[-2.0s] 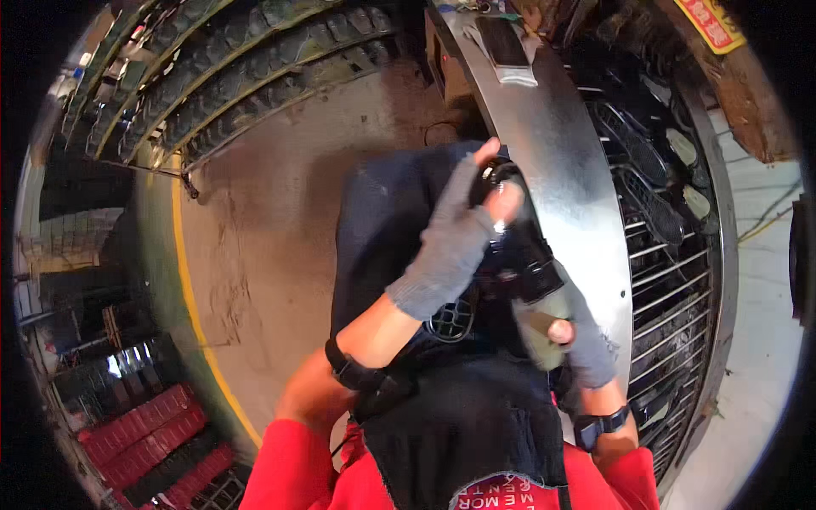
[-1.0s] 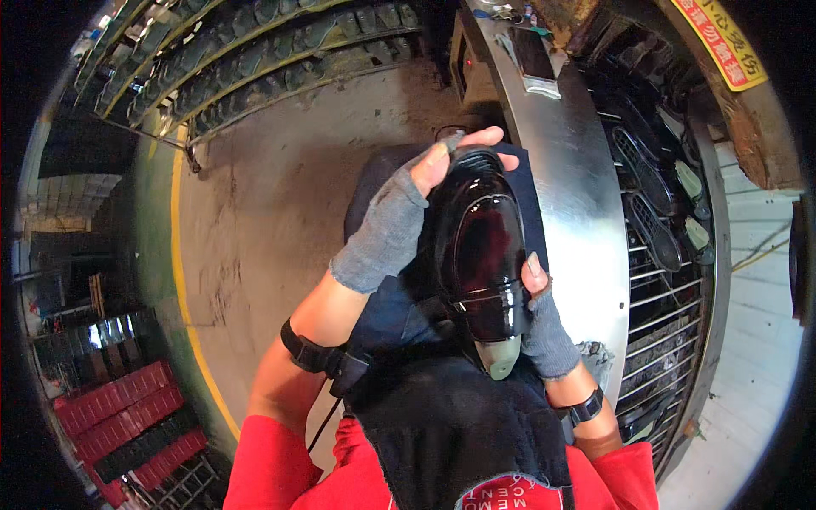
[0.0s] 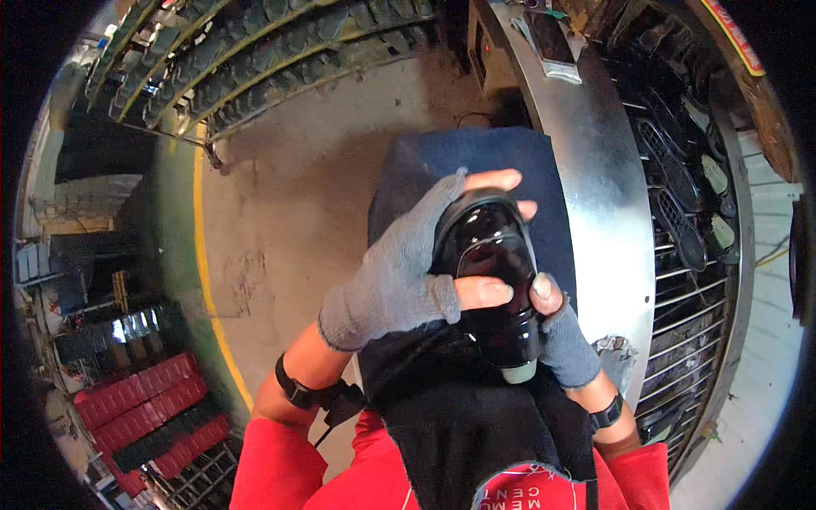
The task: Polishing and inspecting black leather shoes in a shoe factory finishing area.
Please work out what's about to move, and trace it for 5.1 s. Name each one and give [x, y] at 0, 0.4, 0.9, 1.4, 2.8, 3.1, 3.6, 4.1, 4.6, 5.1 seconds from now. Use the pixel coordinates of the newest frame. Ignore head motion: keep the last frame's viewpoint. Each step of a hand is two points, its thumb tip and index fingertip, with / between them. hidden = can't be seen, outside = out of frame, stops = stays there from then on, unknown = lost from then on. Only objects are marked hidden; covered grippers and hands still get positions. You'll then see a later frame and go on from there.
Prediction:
glossy black loafer on green last: [495, 278] [445, 291] [555, 275] [555, 255] [526, 371] [532, 274] [484, 244] [468, 266] [511, 285] [503, 266]
black rubber shoe sole: [446, 242] [435, 220] [507, 235] [514, 241] [489, 372] [483, 277] [526, 245] [513, 249] [504, 199] [506, 174]
left hand: [506, 292]/[501, 177] [414, 361]/[374, 165] [544, 236]/[535, 177] [521, 246]/[523, 206] [503, 281]/[514, 300] [452, 186]/[485, 232] [442, 168]/[505, 188] [402, 184]/[500, 214] [466, 273]/[448, 212] [522, 248]/[518, 147]
right hand: [538, 272]/[485, 285] [557, 295]/[522, 283] [559, 302]/[567, 219] [525, 297]/[549, 222] [498, 415]/[520, 311] [574, 242]/[530, 232] [419, 426]/[434, 366] [515, 303]/[525, 248] [500, 285]/[526, 141] [542, 261]/[474, 229]

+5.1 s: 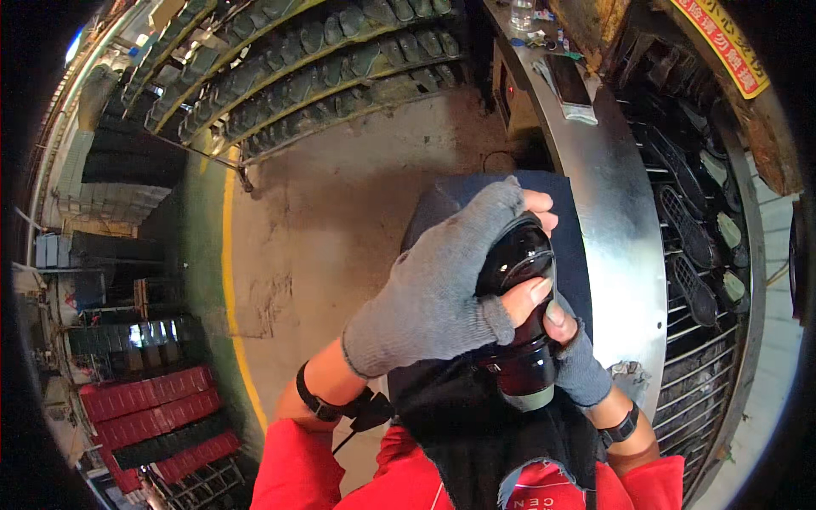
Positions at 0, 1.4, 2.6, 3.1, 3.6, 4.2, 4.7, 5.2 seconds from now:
glossy black loafer on green last: [520, 306] [517, 214] hidden hidden hidden hidden hidden hidden
black rubber shoe sole: [525, 223] [488, 208] hidden hidden hidden hidden hidden hidden
glossy black loafer on green last: [736, 291] [736, 291] [736, 291] [736, 291] [703, 356] [560, 321] [587, 320] [529, 309]
black rubber shoe sole: [694, 291] [694, 291] [687, 288] [535, 278] [532, 291] [532, 291] [529, 272] [490, 295]
left hand: [537, 292]/[536, 205] [480, 246]/[491, 226] [508, 248]/[519, 252] [516, 286]/[522, 266] [503, 261]/[503, 246] [531, 215]/[575, 215] [520, 191]/[554, 187] [485, 200]/[547, 195]
right hand: [553, 302]/[496, 271] [534, 227]/[520, 232] [672, 308]/[693, 278] [731, 319]/[719, 315] [715, 356]/[713, 344] [593, 326]/[543, 318] [622, 304]/[562, 304] [573, 293]/[528, 290]

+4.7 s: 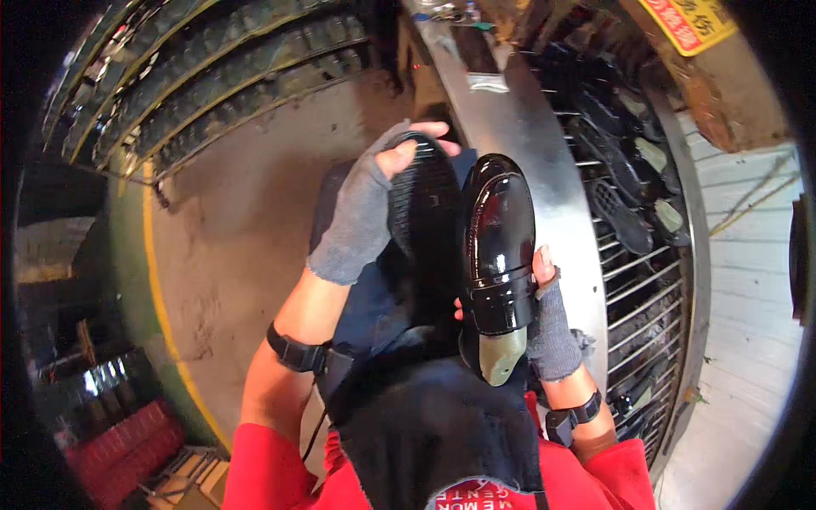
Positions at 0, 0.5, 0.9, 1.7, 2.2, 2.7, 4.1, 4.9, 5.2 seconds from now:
glossy black loafer on green last: [498, 261] [424, 261] [421, 272] [380, 288] [479, 264] [484, 252] [406, 320] [375, 257] [377, 254]
black rubber shoe sole: [426, 223] [383, 252] [391, 240] [370, 216] [434, 244] [442, 255] [413, 339] [433, 230] [435, 242]
left hand: [404, 142]/[447, 137] [363, 152]/[436, 143] [439, 268]/[431, 166] [330, 339]/[277, 195] [443, 213]/[456, 186] [442, 257]/[445, 223] [396, 244]/[427, 267] [318, 209]/[391, 203] [308, 217]/[383, 202]
right hand: [542, 247]/[478, 259] [484, 242]/[437, 249] [476, 256]/[432, 264] [504, 293]/[454, 290] [487, 292]/[485, 221] [452, 314]/[470, 240] [433, 387]/[439, 293] [419, 363]/[445, 331] [414, 326]/[447, 259]

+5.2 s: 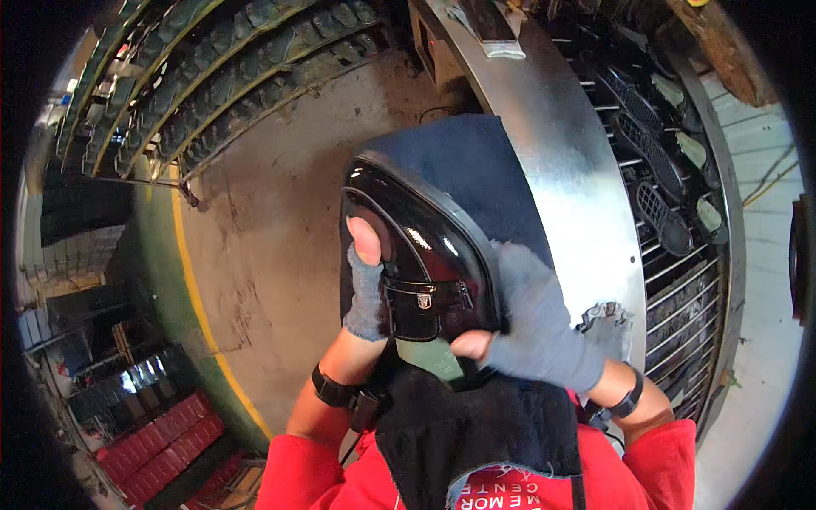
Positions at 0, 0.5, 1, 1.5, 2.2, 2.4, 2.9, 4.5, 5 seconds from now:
glossy black loafer on green last: [418, 268] [436, 281] [453, 266] [442, 302] [480, 283] [463, 178] [460, 163] hidden hidden
black rubber shoe sole: [478, 242] [465, 206] [424, 186] [458, 225] [443, 332] [430, 184] [427, 156] hidden hidden
glossy black loafer on green last: [710, 219] [710, 219] [710, 219] [710, 219] [710, 219] [710, 219] [710, 219] [710, 219] [703, 268]
black rubber shoe sole: [663, 218] [663, 218] [663, 218] [663, 218] [663, 218] [663, 218] [663, 218] [471, 202] [456, 224]
left hand: [342, 226]/[421, 200] [370, 268]/[437, 219] [449, 274]/[411, 200] [439, 280]/[438, 203] [463, 200]/[429, 143] [426, 192]/[420, 155] [417, 201]/[430, 183] [452, 218]/[463, 200] [427, 213]/[429, 198]
right hand: [457, 333]/[491, 261] [458, 304]/[487, 181] [480, 276]/[476, 203] [466, 283]/[429, 240] [492, 283]/[475, 264] [482, 194]/[457, 198] [482, 173]/[457, 174] [704, 239]/[695, 245] [707, 274]/[692, 262]

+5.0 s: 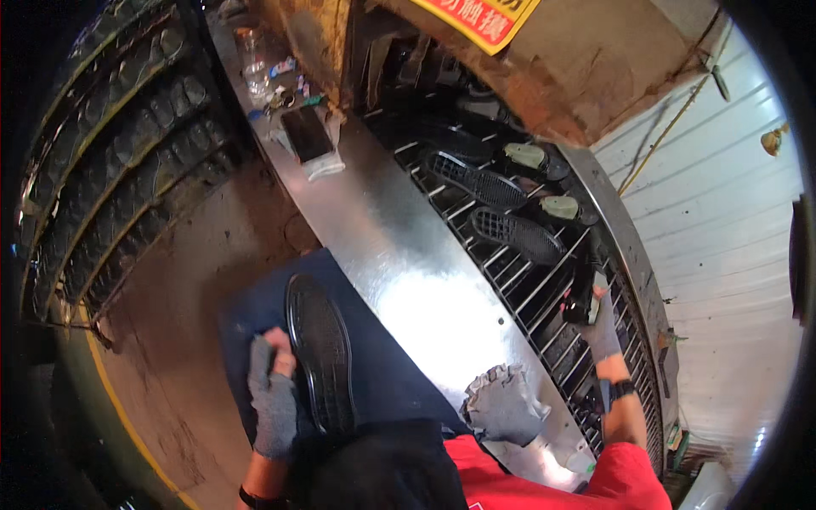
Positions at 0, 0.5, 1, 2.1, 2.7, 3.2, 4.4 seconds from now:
glossy black loafer on green last: [584, 293] [333, 407] [392, 363] [319, 428] [270, 467] [364, 392] [345, 487]
black rubber shoe sole: [320, 353] [320, 353] [332, 364] [287, 386] [243, 400] [327, 365] [370, 464]
left hand: [291, 354]/[291, 336] [277, 351]/[302, 300] [312, 302]/[310, 276] [326, 437]/[282, 341] outside/[172, 403] [334, 364]/[318, 310] [320, 425]/[344, 436]
right hand: [598, 284]/[580, 278] [407, 412]/[377, 349] [433, 347]/[393, 350] [369, 377]/[344, 387] [382, 408]/[351, 393] [387, 399]/[365, 335] [395, 499]/[372, 423]

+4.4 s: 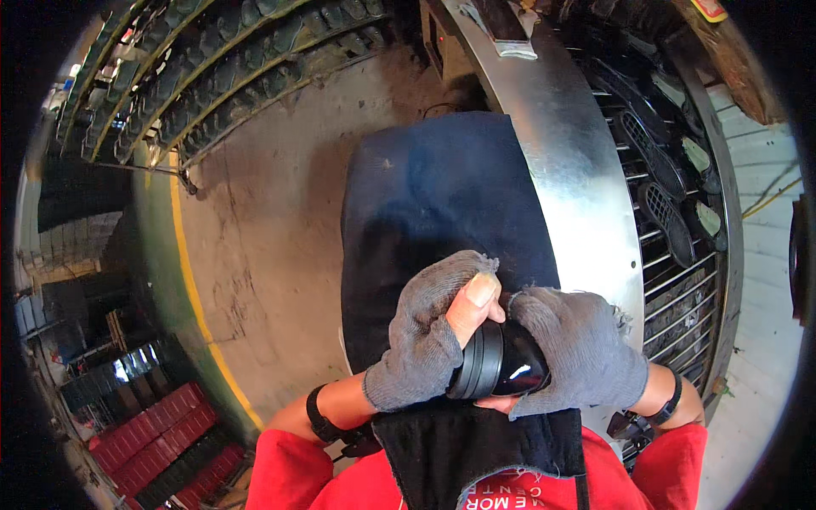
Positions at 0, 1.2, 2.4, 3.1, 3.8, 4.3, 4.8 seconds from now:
glossy black loafer on green last: [520, 361] [444, 218] [462, 254] [481, 253] [446, 154] [619, 237] hidden
black rubber shoe sole: [479, 361] [501, 214] [449, 172] [456, 270] [417, 161] [572, 232] hidden
left hand: [484, 283]/[489, 311] [393, 156]/[459, 171] [432, 242]/[433, 195] [419, 95]/[456, 142] [421, 200]/[426, 181] [430, 167]/[456, 163] [90, 327]/[187, 247]
right hand: [498, 410]/[513, 309] [401, 414]/[420, 352] [458, 243]/[451, 124] [530, 235]/[465, 246] [466, 172]/[455, 169] [659, 229]/[629, 218] [652, 269]/[682, 246]

